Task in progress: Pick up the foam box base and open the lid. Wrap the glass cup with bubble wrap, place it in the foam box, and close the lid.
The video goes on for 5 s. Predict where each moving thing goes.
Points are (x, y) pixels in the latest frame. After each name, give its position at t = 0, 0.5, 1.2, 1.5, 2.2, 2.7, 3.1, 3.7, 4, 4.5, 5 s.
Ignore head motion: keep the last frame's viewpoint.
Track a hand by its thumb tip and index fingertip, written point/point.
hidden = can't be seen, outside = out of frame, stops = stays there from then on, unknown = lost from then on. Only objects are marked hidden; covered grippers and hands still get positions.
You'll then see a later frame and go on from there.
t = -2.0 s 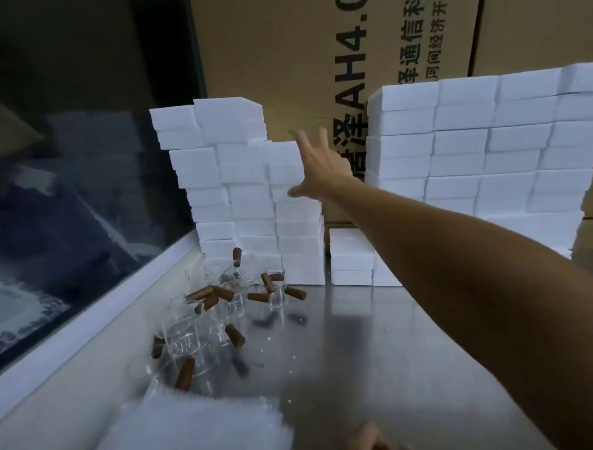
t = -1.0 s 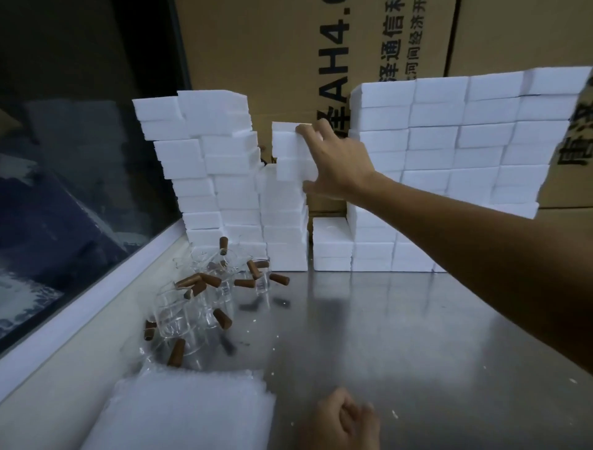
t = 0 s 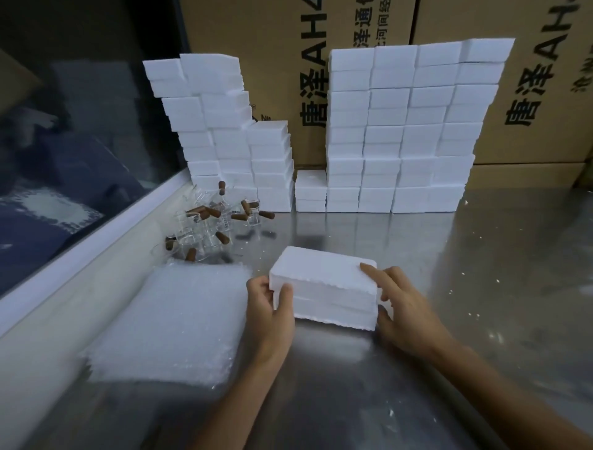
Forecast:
white foam box base: (323, 307) (307, 310) stops
white foam box lid: (324, 274) (327, 266) (309, 261) (304, 261) (300, 264) stops
glass cup with wooden handle: (188, 231) (188, 231) (188, 231) (188, 231) (193, 234) (208, 217) (267, 234) (289, 256) (305, 263) (336, 271) (343, 265)
bubble wrap sheet: (171, 323) (171, 323) (171, 323) (171, 323) (171, 323) (171, 323) (171, 323) (171, 323) (171, 323) (179, 324) (262, 274)
left hand: (286, 285)/(277, 282) (293, 286)/(298, 292) (282, 270)/(271, 273) (272, 261)/(255, 253) (200, 232)/(195, 224) (215, 211)/(214, 215) (263, 229)/(253, 239) (284, 284)/(279, 233) (267, 280)/(260, 239) (202, 277)/(203, 282) (276, 283)/(250, 287)
right hand: (380, 310)/(364, 264) (367, 283)/(367, 256) (341, 268)/(345, 265) (347, 260)/(351, 265) (361, 254)/(354, 259) (360, 250)/(354, 254) (281, 270)/(285, 204) (295, 282)/(294, 226) (304, 289)/(309, 248) (328, 304)/(355, 280) (319, 300)/(349, 284)

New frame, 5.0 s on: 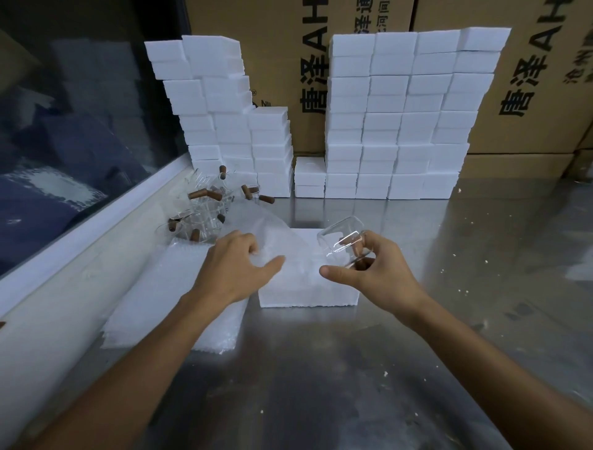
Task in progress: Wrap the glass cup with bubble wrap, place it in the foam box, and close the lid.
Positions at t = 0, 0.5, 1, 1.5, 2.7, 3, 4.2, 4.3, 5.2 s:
glass cup with wooden handle: (343, 241) (358, 235) (350, 236) (302, 240) (324, 238) (317, 242) (294, 255) (295, 252) (302, 248)
bubble wrap sheet: (269, 246) (269, 249) (284, 257) (276, 255) (299, 249) (304, 258) (311, 271) (315, 268) (323, 217)
left hand: (279, 259)/(254, 262) (262, 276)/(261, 265) (239, 246)/(254, 244) (278, 256)/(299, 224) (270, 194)/(270, 199) (296, 234)/(276, 219) (316, 251)/(279, 230) (313, 249)/(295, 239) (312, 244)/(299, 231)
right hand: (321, 272)/(349, 259) (351, 233)/(354, 250) (355, 226)/(343, 235) (323, 228)/(311, 246) (329, 230)/(318, 215) (327, 236)/(311, 226) (305, 254)/(295, 248) (305, 255)/(296, 245) (333, 210)/(330, 214)

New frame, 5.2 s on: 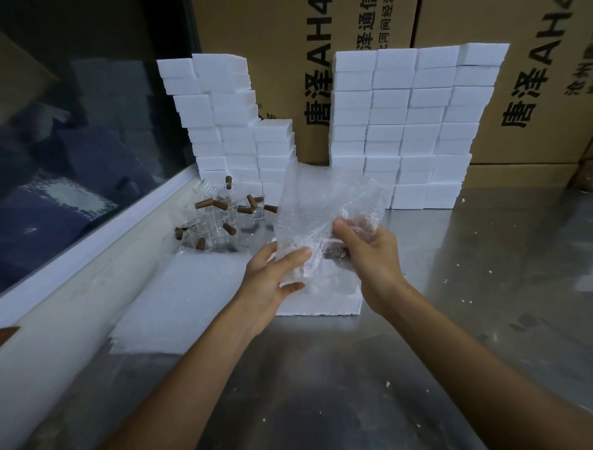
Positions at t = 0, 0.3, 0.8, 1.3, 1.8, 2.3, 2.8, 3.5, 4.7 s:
glass cup with wooden handle: (304, 257) (296, 269) (294, 268) (300, 273) (308, 281) (311, 278) (316, 272) (312, 249) (302, 274)
bubble wrap sheet: (324, 227) (316, 233) (305, 230) (301, 259) (305, 269) (311, 273) (321, 275) (315, 242) (303, 274)
left hand: (314, 254)/(302, 240) (315, 266)/(309, 249) (295, 238)/(297, 240) (304, 236)/(312, 238) (288, 240)/(288, 237) (320, 243)/(321, 257) (334, 280)/(302, 293) (336, 269)/(319, 229) (333, 277)/(322, 261)
right hand: (335, 221)/(332, 224) (322, 226)/(324, 231) (340, 225)/(373, 200) (322, 246)/(343, 282) (327, 252)/(343, 285) (328, 239)/(334, 267) (329, 236)/(332, 262) (327, 236)/(324, 232) (295, 306)/(298, 292)

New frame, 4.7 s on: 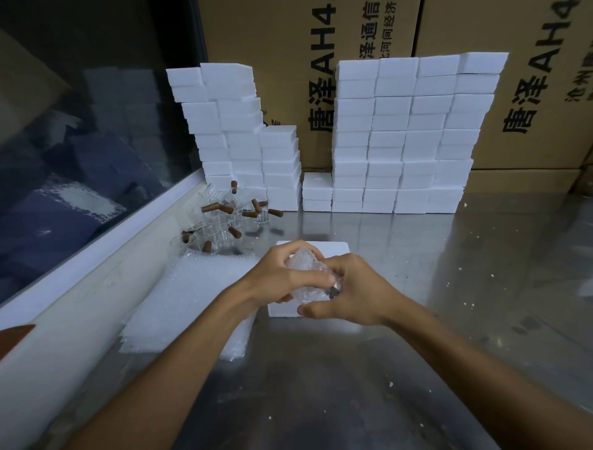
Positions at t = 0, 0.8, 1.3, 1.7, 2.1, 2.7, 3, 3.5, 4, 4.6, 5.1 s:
glass cup with wooden handle: (307, 275) (319, 268) (316, 262) (312, 258) (313, 251) (303, 263) (297, 272) (297, 276) (296, 274) (296, 277) (299, 279)
bubble wrap sheet: (309, 275) (323, 268) (320, 262) (316, 258) (316, 251) (307, 263) (302, 272) (303, 277) (302, 275) (302, 277) (307, 279)
left hand: (337, 278)/(327, 263) (313, 269)/(321, 257) (312, 288)/(306, 240) (307, 285)/(303, 237) (309, 261)/(296, 228) (313, 274)/(297, 241) (308, 286)/(290, 250) (308, 289)/(294, 253) (308, 279)/(286, 254) (310, 284)/(286, 256) (287, 240)/(272, 243)
right hand: (300, 306)/(303, 292) (328, 277)/(306, 267) (319, 288)/(322, 248) (320, 281)/(314, 235) (323, 256)/(326, 237) (334, 256)/(332, 251) (329, 267)/(325, 259) (333, 280)/(332, 275) (333, 278)/(332, 273) (332, 277)/(333, 270) (347, 251)/(353, 245)

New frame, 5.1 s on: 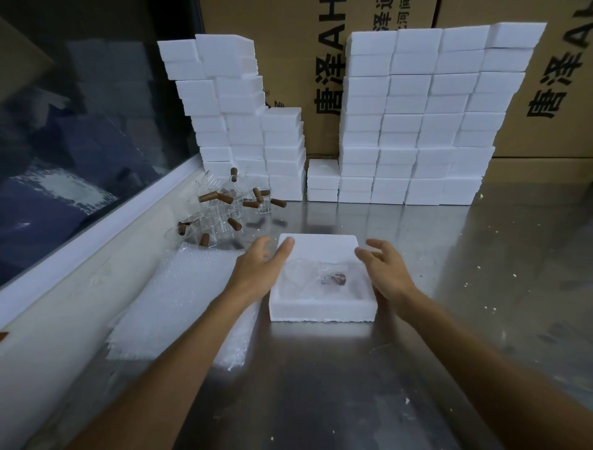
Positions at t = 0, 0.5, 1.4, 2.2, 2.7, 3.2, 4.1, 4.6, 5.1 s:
white foam box base: (322, 298) (322, 298) (322, 298) (323, 311) (324, 310) (321, 310) (320, 311) (318, 308) (320, 288)
white foam box lid: (319, 248) (323, 253) (321, 271) (323, 269) (323, 271) (323, 274) (322, 274) (318, 272) (324, 257)
left hand: (291, 236)/(275, 237) (280, 230)/(278, 238) (299, 273)/(281, 261) (299, 303)/(282, 245) (301, 304)/(285, 251) (295, 310)/(287, 257) (296, 312)/(286, 255) (295, 304)/(284, 251) (307, 270)/(284, 272)
right hand: (357, 248)/(363, 241) (369, 247)/(373, 240) (367, 275)/(367, 266) (344, 295)/(359, 258) (348, 290)/(349, 252) (349, 306)/(352, 257) (352, 307)/(348, 254) (347, 307)/(348, 254) (341, 297)/(361, 252)

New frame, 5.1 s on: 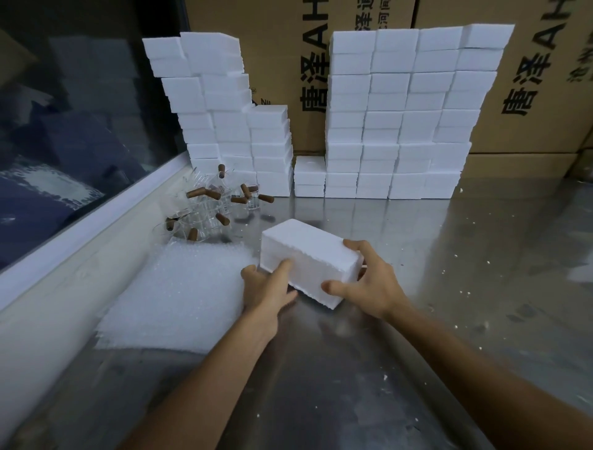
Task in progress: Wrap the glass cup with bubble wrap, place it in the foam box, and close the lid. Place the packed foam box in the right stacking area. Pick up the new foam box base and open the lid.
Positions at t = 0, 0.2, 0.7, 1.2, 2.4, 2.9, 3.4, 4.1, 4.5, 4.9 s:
white foam box base: (305, 276) (302, 272) (311, 267) (309, 180) (310, 165) stops
white foam box lid: (309, 249) (308, 244) (308, 232) (307, 154) (307, 139) stops
white foam box base: (270, 135) (270, 135) (270, 135) (270, 135) (270, 135) (270, 135) (276, 141) (287, 150) (313, 262) (319, 285)
white foam box lid: (268, 117) (268, 117) (268, 117) (268, 117) (268, 117) (268, 117) (275, 121) (287, 129) (315, 233) (312, 247)
left hand: (293, 260)/(271, 262) (329, 249)/(295, 261) (304, 223)/(302, 246) (306, 269)/(298, 274) (309, 275)/(298, 279) unknown
right hand: (325, 284)/(344, 242) (316, 283)/(341, 242) (324, 280)/(323, 235) (315, 202)/(319, 159) (301, 170)/(307, 139) unknown

